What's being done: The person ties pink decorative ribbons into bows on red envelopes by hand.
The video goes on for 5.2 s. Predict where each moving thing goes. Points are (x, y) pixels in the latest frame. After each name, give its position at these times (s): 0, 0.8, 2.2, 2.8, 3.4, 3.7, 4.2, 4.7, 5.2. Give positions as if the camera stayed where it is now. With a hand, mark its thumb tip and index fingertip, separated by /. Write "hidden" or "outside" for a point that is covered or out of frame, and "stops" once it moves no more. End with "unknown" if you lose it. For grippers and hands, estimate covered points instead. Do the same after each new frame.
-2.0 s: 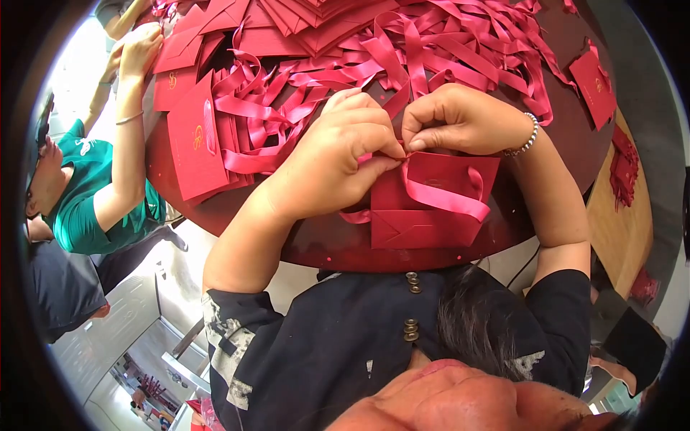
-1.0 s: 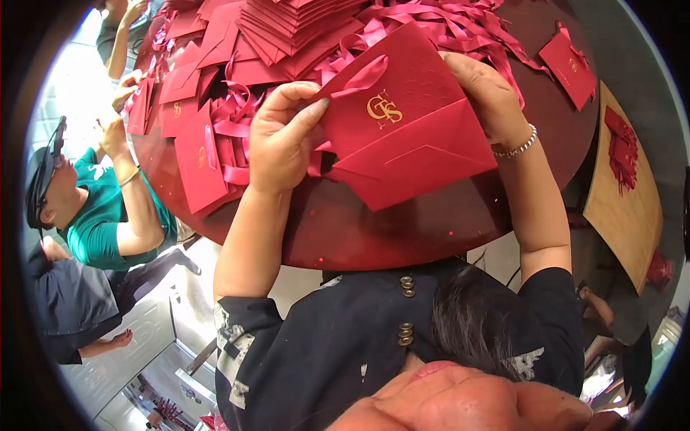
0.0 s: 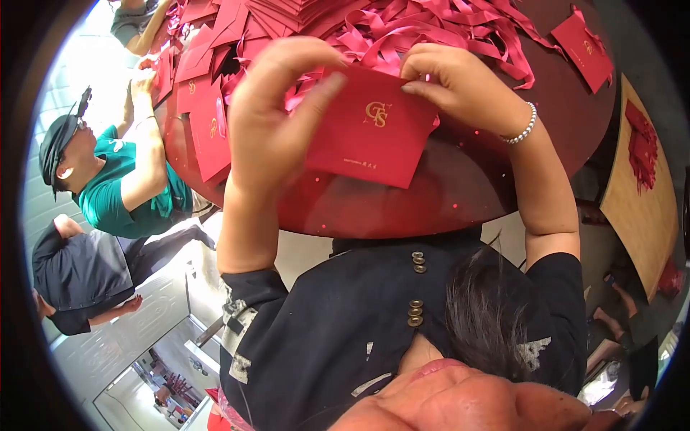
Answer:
red paper gift bag with gold logo: (369, 127) (366, 139) (360, 167) (349, 181) (385, 177) (396, 174) (378, 169) (380, 174) (375, 162)
pink satin ribbon: hidden (426, 124) (361, 101) (380, 140) (407, 154) (437, 152) (438, 144) (433, 121) (363, 112)
left hand: (339, 83)/(340, 57) (339, 108)/(332, 100) (353, 124)/(345, 108) (357, 149)/(357, 131) (368, 163)/(376, 147) (393, 147)/(394, 130) (329, 174)/(326, 129) (346, 172)/(339, 135) (355, 148)/(348, 127)
right hand: (407, 90)/(410, 80) (430, 107)/(432, 102) (372, 117)/(361, 109) (378, 136)/(376, 120) (386, 138)/(387, 135) (400, 43)/(403, 50) (472, 172)/(473, 146) (485, 124)/(466, 103) (371, 110)/(363, 106)

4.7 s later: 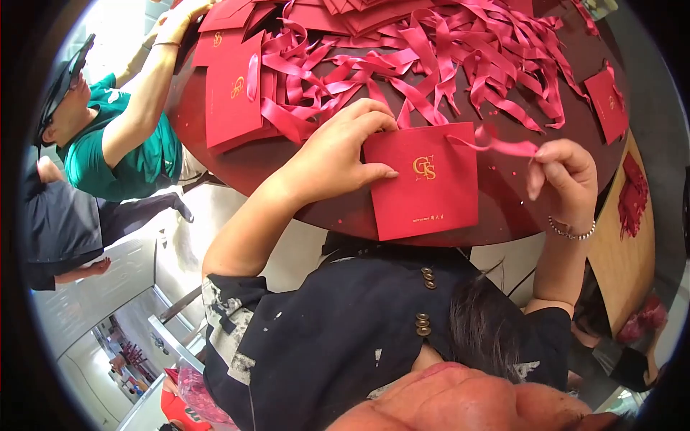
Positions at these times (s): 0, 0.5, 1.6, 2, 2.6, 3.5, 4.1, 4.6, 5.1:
red paper gift bag with gold logo: (424, 181) (427, 168) (456, 168) (449, 164) (437, 179) (414, 188) (430, 175) (418, 174) (427, 177)
pink satin ribbon: (496, 144) (428, 116) (449, 112) (467, 106) (421, 133) (400, 132) (414, 127) (439, 99) (420, 117)
left hand: (388, 170)/(391, 131) (403, 149)/(402, 126) (417, 138)/(422, 126) (406, 126)/(414, 123) (399, 134)/(405, 132) (386, 142)/(387, 138) (401, 126)/(404, 125) stops
right hand: (541, 161)/(531, 139) (438, 116)/(429, 110) (450, 108)/(443, 102) (472, 96)/(457, 80) (433, 136)/(431, 127) (405, 153)/(399, 143) (428, 131)/(426, 121) (424, 146)/(420, 138) (426, 134)/(423, 129)

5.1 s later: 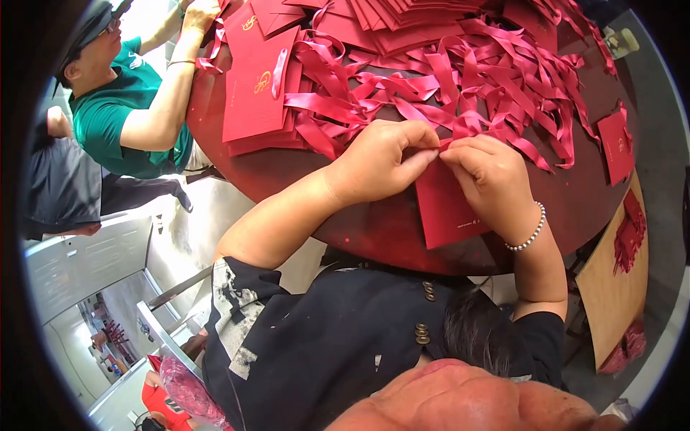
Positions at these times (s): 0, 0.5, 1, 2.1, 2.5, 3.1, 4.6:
red paper gift bag with gold logo: (447, 199) (461, 217) (457, 219) (448, 224) (446, 203) (452, 183) (261, 88)
pink satin ribbon: (447, 144) (474, 189) (482, 191) (466, 211) (464, 177) (457, 155) (285, 75)
left hand: (430, 155)/(434, 146) (442, 184)/(459, 177) (445, 178)/(460, 170) (439, 189)/(450, 179) (435, 170)/(443, 158) (438, 158)/(454, 141) (469, 172)/(477, 161)
right hand: (450, 161)/(449, 156) (474, 177)/(463, 168) (471, 175)/(468, 168) (473, 115)/(473, 113) (507, 128)/(524, 159) (510, 187)/(504, 154) (544, 34)/(557, 18)

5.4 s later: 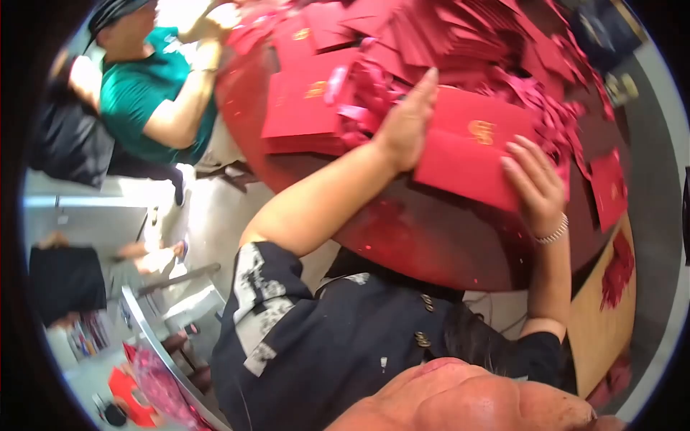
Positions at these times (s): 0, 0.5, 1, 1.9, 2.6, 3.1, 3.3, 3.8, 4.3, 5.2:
red paper gift bag with gold logo: (474, 148) (468, 166) (446, 193) (449, 196) (449, 197) (452, 201) (453, 201) (451, 209) (454, 217) (460, 233)
pink satin ribbon: hidden hidden (524, 168) (556, 200) (540, 195) (539, 192) (536, 188) (536, 193) (511, 189) (499, 236)
left hand: (434, 78)/(464, 95) (460, 139)/(453, 113) (449, 167)/(448, 148) (455, 171)/(454, 152) (458, 172)/(456, 155) (460, 174)/(459, 160) (461, 169)/(462, 157) (463, 170)/(464, 163) (467, 195)/(475, 183) (469, 209)/(481, 201)
right hand: (518, 172)/(511, 155) (501, 192)/(487, 173) (536, 162)/(537, 158) (589, 211)/(596, 186) (486, 175)/(480, 162) (482, 178)/(482, 169) (478, 181)/(478, 171) (476, 179)/(477, 171) (489, 195)/(491, 180) (488, 207)/(488, 206)

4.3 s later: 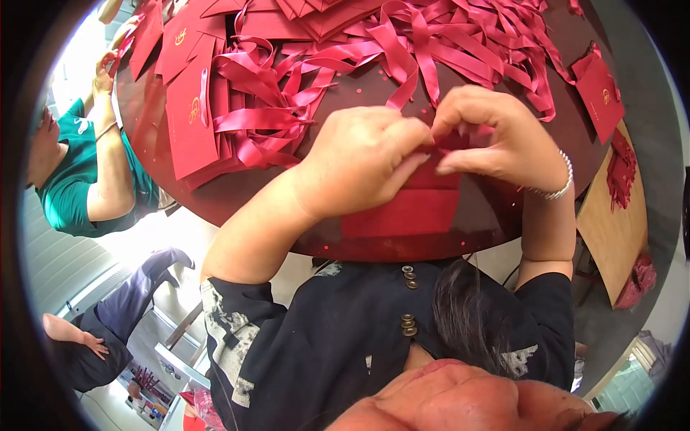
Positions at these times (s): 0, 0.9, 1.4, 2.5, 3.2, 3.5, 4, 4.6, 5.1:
red paper gift bag with gold logo: (404, 194) (418, 211) (428, 224) (419, 185) (439, 157) (433, 154) (428, 156) (423, 152) (423, 151)
pink satin ribbon: (474, 135) (473, 200) (482, 225) (438, 150) (448, 115) (442, 102) (419, 113) (415, 116) (413, 111)
left hand: (416, 156)/(420, 141) (423, 176)/(434, 164) (427, 202)/(439, 190) (407, 145)/(419, 113) (405, 129)/(405, 104) (395, 117)/(405, 113) (394, 116)/(403, 109) (394, 119)/(396, 109) (390, 119)/(392, 104)
right hand: (446, 150)/(443, 130) (448, 166)/(449, 161) (425, 128)/(424, 130) (456, 149)/(461, 147) (461, 119)/(464, 112) (458, 107)/(453, 95) (430, 116)/(428, 110) (421, 127)/(426, 122) (418, 122)/(424, 117)

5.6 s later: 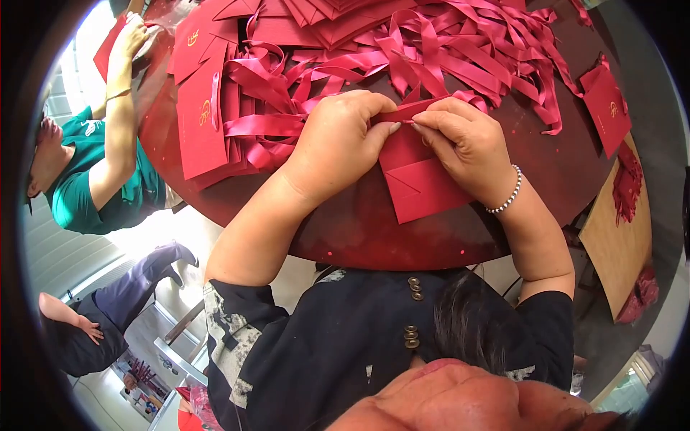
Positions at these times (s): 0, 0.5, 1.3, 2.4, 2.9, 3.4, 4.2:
red paper gift bag with gold logo: (424, 164) (426, 165) (423, 165) (438, 194) (447, 198) (450, 190) (418, 175)
pink satin ribbon: (466, 100) (469, 101) (417, 123) (475, 217) (445, 177) (445, 155) (361, 46)
left hand: (392, 126)/(389, 112) (397, 123)/(395, 112) (396, 125)/(399, 108) (413, 169)/(429, 164) (413, 164)/(417, 151) (409, 160)/(413, 147) (396, 97)/(409, 84)
right hand: (422, 128)/(419, 119) (421, 129)/(423, 120) (422, 137)/(424, 125) (439, 160)/(438, 156) (463, 69)/(462, 68) (462, 100)/(481, 107) (452, 132)/(433, 66)

